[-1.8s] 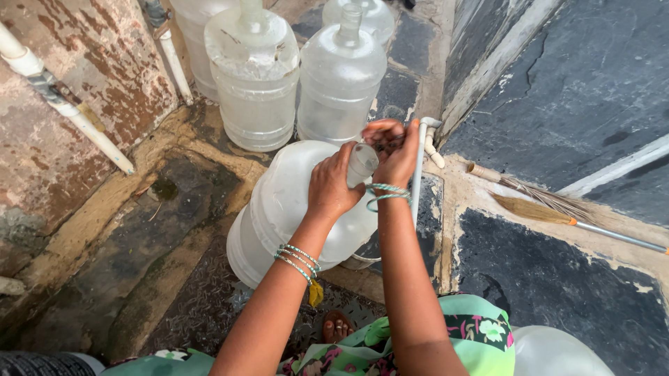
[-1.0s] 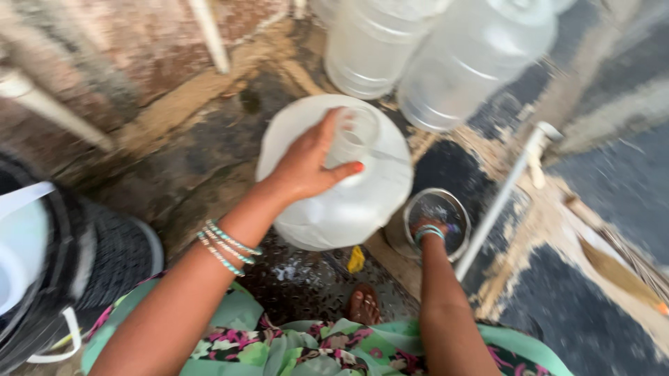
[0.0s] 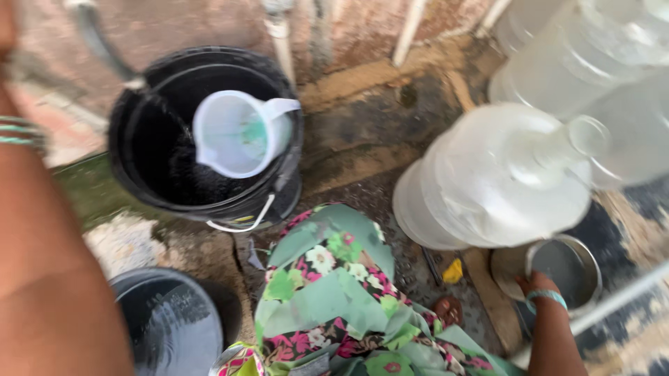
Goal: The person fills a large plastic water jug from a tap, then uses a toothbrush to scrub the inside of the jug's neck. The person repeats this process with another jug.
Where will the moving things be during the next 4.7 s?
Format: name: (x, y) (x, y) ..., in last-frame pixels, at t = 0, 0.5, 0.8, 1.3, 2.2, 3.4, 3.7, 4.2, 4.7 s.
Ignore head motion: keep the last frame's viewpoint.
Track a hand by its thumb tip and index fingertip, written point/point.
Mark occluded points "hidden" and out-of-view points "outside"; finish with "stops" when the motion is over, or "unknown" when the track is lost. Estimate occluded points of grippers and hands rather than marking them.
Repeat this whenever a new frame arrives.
large translucent plastic water jug: (491, 180) (491, 180) (476, 173) (473, 168) (486, 173) (481, 180) (486, 184) (490, 201) (495, 198)
small steel pot: (548, 274) (565, 272) (570, 260) (564, 248) (561, 239) (564, 283) stops
right hand: (504, 267)/(524, 263) (539, 297)/(546, 291) (557, 293)/(563, 286) (562, 267)/(561, 270) (545, 216)/(542, 207) (558, 295)/(541, 268) outside (594, 192)/(599, 182) outside

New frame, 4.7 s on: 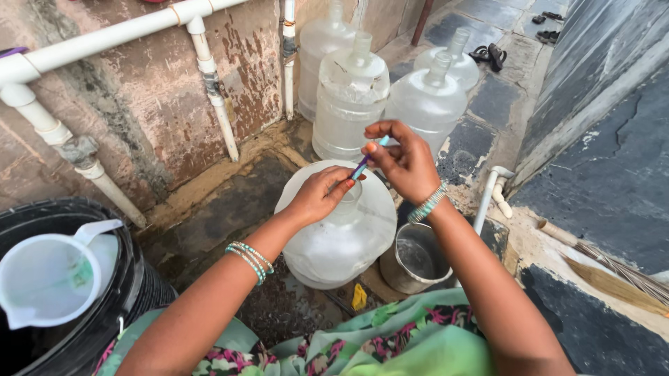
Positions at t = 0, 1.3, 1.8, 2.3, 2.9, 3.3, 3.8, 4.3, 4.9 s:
purple and teal toothbrush: (367, 160) (364, 170) (354, 179) (350, 188) (354, 185) (356, 182) (362, 175) (349, 194) (359, 183)
left hand: (353, 184)/(360, 177) (355, 210)/(352, 174) (353, 212)/(349, 174) (354, 217)/(347, 178) (353, 219)/(349, 180) (353, 219)/(348, 180) (339, 249)/(342, 178) (320, 274)/(341, 181) (322, 269)/(340, 173)
right hand: (370, 146)/(371, 132) (379, 140)/(375, 149) (356, 160)/(356, 169) (349, 170)/(354, 183) (357, 167)/(355, 180) (367, 159)/(362, 170) (376, 152)/(369, 158) (341, 178)/(347, 183) (370, 155)/(361, 174)

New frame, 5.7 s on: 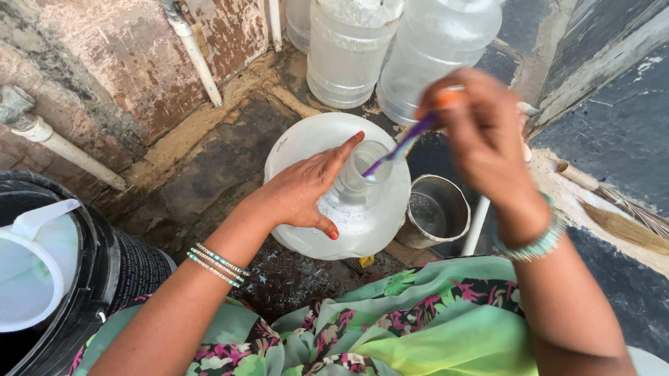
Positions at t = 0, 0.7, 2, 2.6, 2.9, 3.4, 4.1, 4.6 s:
large translucent plastic water jug: (338, 188) (339, 191) (347, 198) (349, 200) (335, 187) (343, 191) (318, 191) (322, 193)
purple and teal toothbrush: (406, 142) (393, 158) (375, 178) (374, 185) (369, 148) (370, 159) (338, 171) (393, 169)
left hand: (331, 242)/(359, 133) (333, 237)/(350, 153) (338, 235)/(355, 161) (340, 237)/(359, 163) (332, 224)/(339, 143) (352, 228)/(354, 152) (332, 217)/(341, 142) (324, 238)/(341, 147)
right hand: (442, 95)/(427, 119) (401, 121)/(399, 137) (374, 132)/(374, 153) (362, 142)/(367, 161) (395, 117)/(371, 135) (368, 120)/(361, 148) (343, 158)/(342, 156) (423, 145)/(410, 156)

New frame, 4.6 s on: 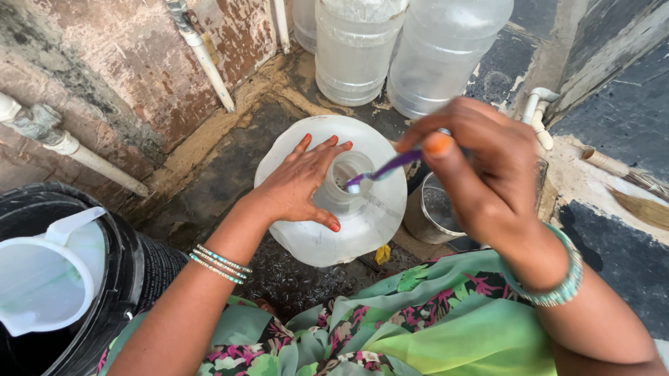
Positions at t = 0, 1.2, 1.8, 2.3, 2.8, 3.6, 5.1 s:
large translucent plastic water jug: (331, 191) (331, 189) (334, 191) (335, 193) (340, 197) (338, 196) (342, 203)
purple and teal toothbrush: (393, 165) (391, 171) (378, 163) (426, 171) (408, 179) (375, 183) hidden
left hand: (335, 235)/(348, 144) (344, 225)/(344, 142) (347, 234)/(352, 146) (345, 237)/(355, 149) (348, 245)/(366, 158) (346, 243)/(366, 155) (343, 253)/(364, 193)
right hand: (421, 139)/(411, 150) (427, 171)/(415, 168) (397, 142)/(393, 145) (449, 136)/(433, 150) (441, 155)/(426, 170) (388, 161)/(380, 161) (354, 201)/(356, 193)

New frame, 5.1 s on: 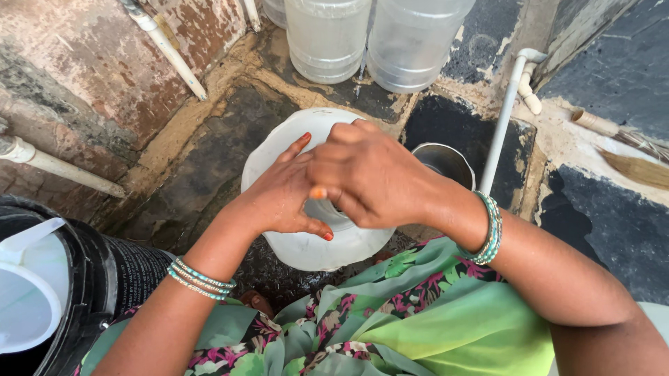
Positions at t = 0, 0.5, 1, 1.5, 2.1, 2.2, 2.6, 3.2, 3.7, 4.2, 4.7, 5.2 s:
large translucent plastic water jug: (320, 190) (310, 177) (318, 184) (311, 178) (298, 177) (302, 180) (318, 180) stops
purple and teal toothbrush: hidden (342, 138) (347, 163) (345, 137) (326, 151) (324, 166) (338, 173) (336, 170) (343, 169) (336, 178) (342, 178) (345, 180)
left hand: (325, 242)/(343, 177) (326, 220)/(325, 129) (322, 248)/(342, 142) (336, 199)/(329, 128) (325, 193)/(310, 133) (312, 206)/(314, 152) (335, 222)/(344, 141) (330, 226)/(339, 136) (331, 225)/(346, 138) (326, 222)/(341, 142) (327, 219)/(334, 140) (326, 219)/(341, 144)
right hand: (324, 191)/(326, 183) (370, 110)/(350, 122) (334, 134)/(340, 146) (372, 102)/(353, 120) (339, 137)/(333, 133) (332, 147)/(328, 146) (337, 156)/(343, 151) (326, 149)/(330, 142) (344, 151)/(352, 148) (339, 173)/(343, 160) (339, 172)/(349, 165) (346, 177)/(352, 169)

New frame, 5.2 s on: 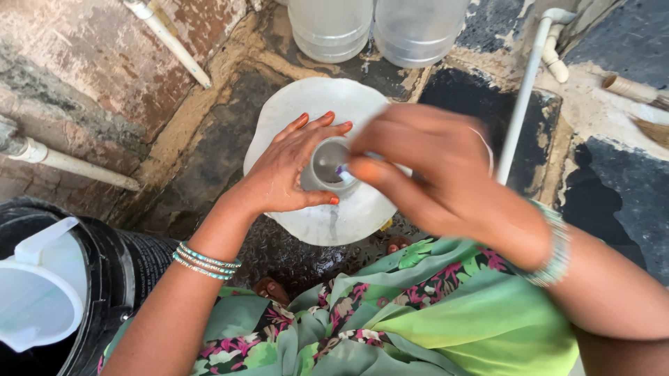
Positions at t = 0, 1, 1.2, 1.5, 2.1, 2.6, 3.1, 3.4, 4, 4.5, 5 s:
large translucent plastic water jug: (323, 162) (324, 169) (323, 166) (307, 163) (318, 166) (313, 165) (314, 158) (311, 159) (314, 160) stops
purple and teal toothbrush: (347, 170) (342, 151) (341, 139) (311, 150) (324, 156) (323, 151) (322, 145) (365, 141) (329, 163) (344, 146) (352, 154)
left hand: (335, 206)/(347, 128) (343, 211)/(341, 131) (350, 191)/(324, 123) (327, 171)/(303, 114) (330, 178)/(322, 112) (321, 187)/(319, 119) (326, 177)/(319, 108) (336, 175)/(324, 117) (339, 178)/(324, 117) (318, 181)/(318, 114) (311, 174)/(325, 120)
right hand: (348, 167)/(355, 158) (358, 127)/(345, 127) (349, 125)/(345, 122) (320, 140)/(317, 129) (316, 146)/(321, 139) (308, 122)/(320, 130) (312, 120)/(320, 120) (398, 120)/(411, 146) (340, 169)/(346, 154) (359, 125)/(357, 124) (361, 128)/(364, 130)

